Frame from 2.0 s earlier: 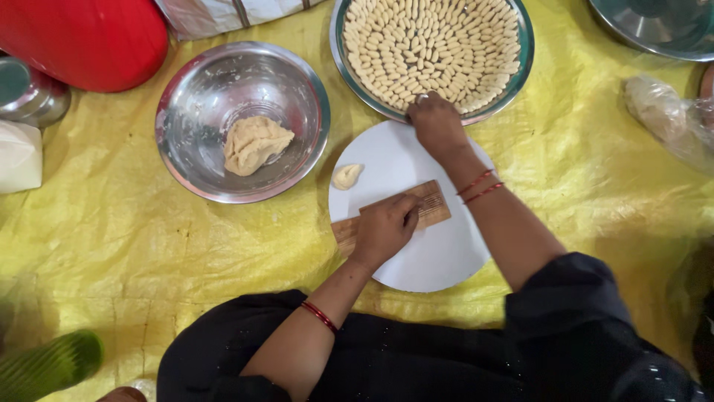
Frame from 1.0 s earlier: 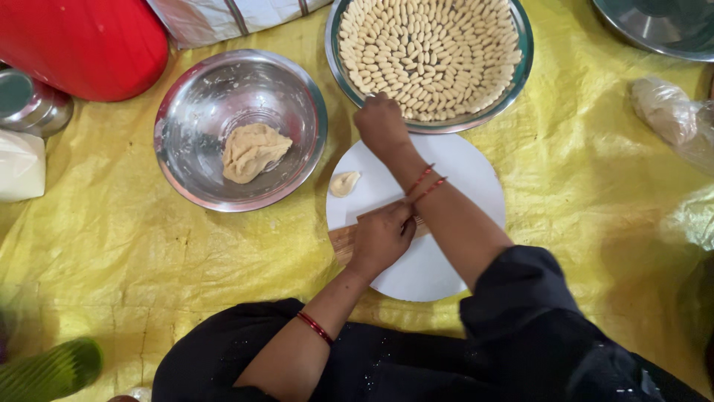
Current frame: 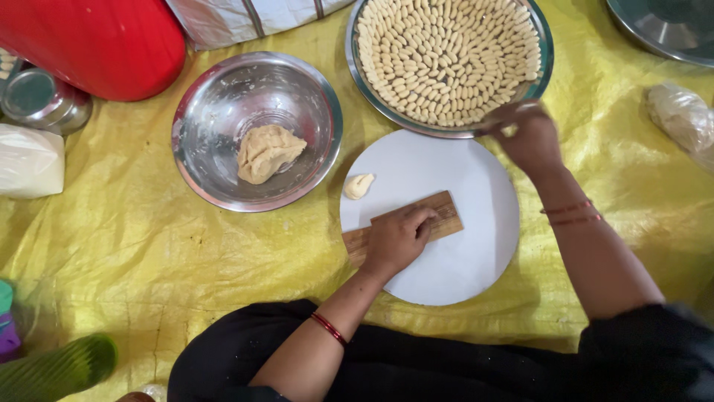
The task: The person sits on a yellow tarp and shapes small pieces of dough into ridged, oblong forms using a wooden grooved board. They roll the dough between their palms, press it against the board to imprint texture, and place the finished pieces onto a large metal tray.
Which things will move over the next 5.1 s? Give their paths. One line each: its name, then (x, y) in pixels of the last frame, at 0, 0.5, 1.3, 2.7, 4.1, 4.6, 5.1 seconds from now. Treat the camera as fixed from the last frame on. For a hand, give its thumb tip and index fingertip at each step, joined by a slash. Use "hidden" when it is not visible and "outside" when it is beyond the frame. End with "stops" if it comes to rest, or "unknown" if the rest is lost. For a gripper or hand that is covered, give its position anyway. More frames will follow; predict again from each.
grooved wooden board: (404, 228) (404, 228) (404, 228) (513, 235) (504, 247) stops
small lump of dough: (358, 185) (358, 185) (358, 185) (361, 230) (389, 213) (414, 214) (406, 206)
left hand: (427, 223)/(433, 216) (427, 222)/(432, 215) (427, 217)/(433, 211) (364, 229)/(371, 225) (393, 209)/(399, 197) (402, 211)/(411, 209) (385, 203)/(421, 206)
right hand: (495, 123)/(501, 115) (500, 115)/(524, 96) (518, 111)/(549, 77) (478, 245)/(490, 222) (395, 233)/(405, 206) (432, 203)/(430, 199) (401, 229)/(406, 201)

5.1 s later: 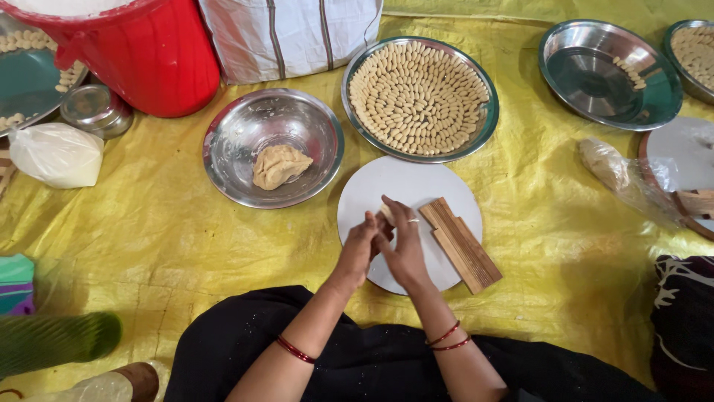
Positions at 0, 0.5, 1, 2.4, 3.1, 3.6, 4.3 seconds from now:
small lump of dough: (385, 217) (401, 240) hidden (387, 251) (393, 253) (397, 255) hidden
left hand: (368, 213)/(397, 223) (353, 209)/(384, 205) (378, 228)/(392, 207) (365, 226)/(403, 215) (377, 229)/(411, 224) (371, 231)/(406, 212) (334, 216)/(352, 190)
right hand: (381, 232)/(385, 207) (413, 224)/(411, 207) (405, 214)/(437, 181) (386, 209)/(422, 175) (382, 222)/(402, 184) (411, 202)/(446, 189) (347, 241)/(386, 206)

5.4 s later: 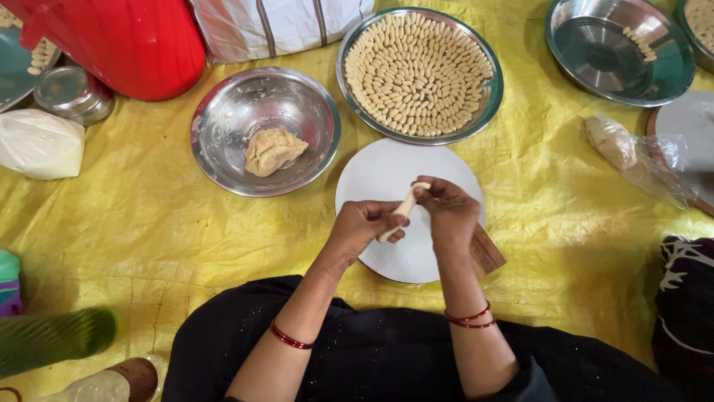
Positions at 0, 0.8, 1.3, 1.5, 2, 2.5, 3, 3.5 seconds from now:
small lump of dough: (403, 209) (385, 204) (387, 210) (380, 202) hidden hidden hidden (425, 217)
left hand: (403, 216)/(407, 209) (389, 208)/(385, 188) (385, 208)/(392, 202) (382, 203)/(385, 188) (375, 200)/(380, 184) (385, 220)/(410, 203) (378, 212)/(412, 189) (383, 224)/(430, 215)
right hand: (417, 190)/(420, 180) (397, 212)/(393, 192) (399, 202)/(403, 191) (397, 199)/(402, 184) (378, 218)/(377, 195) (384, 219)/(417, 164) (413, 192)/(455, 164) (435, 177)/(487, 161)

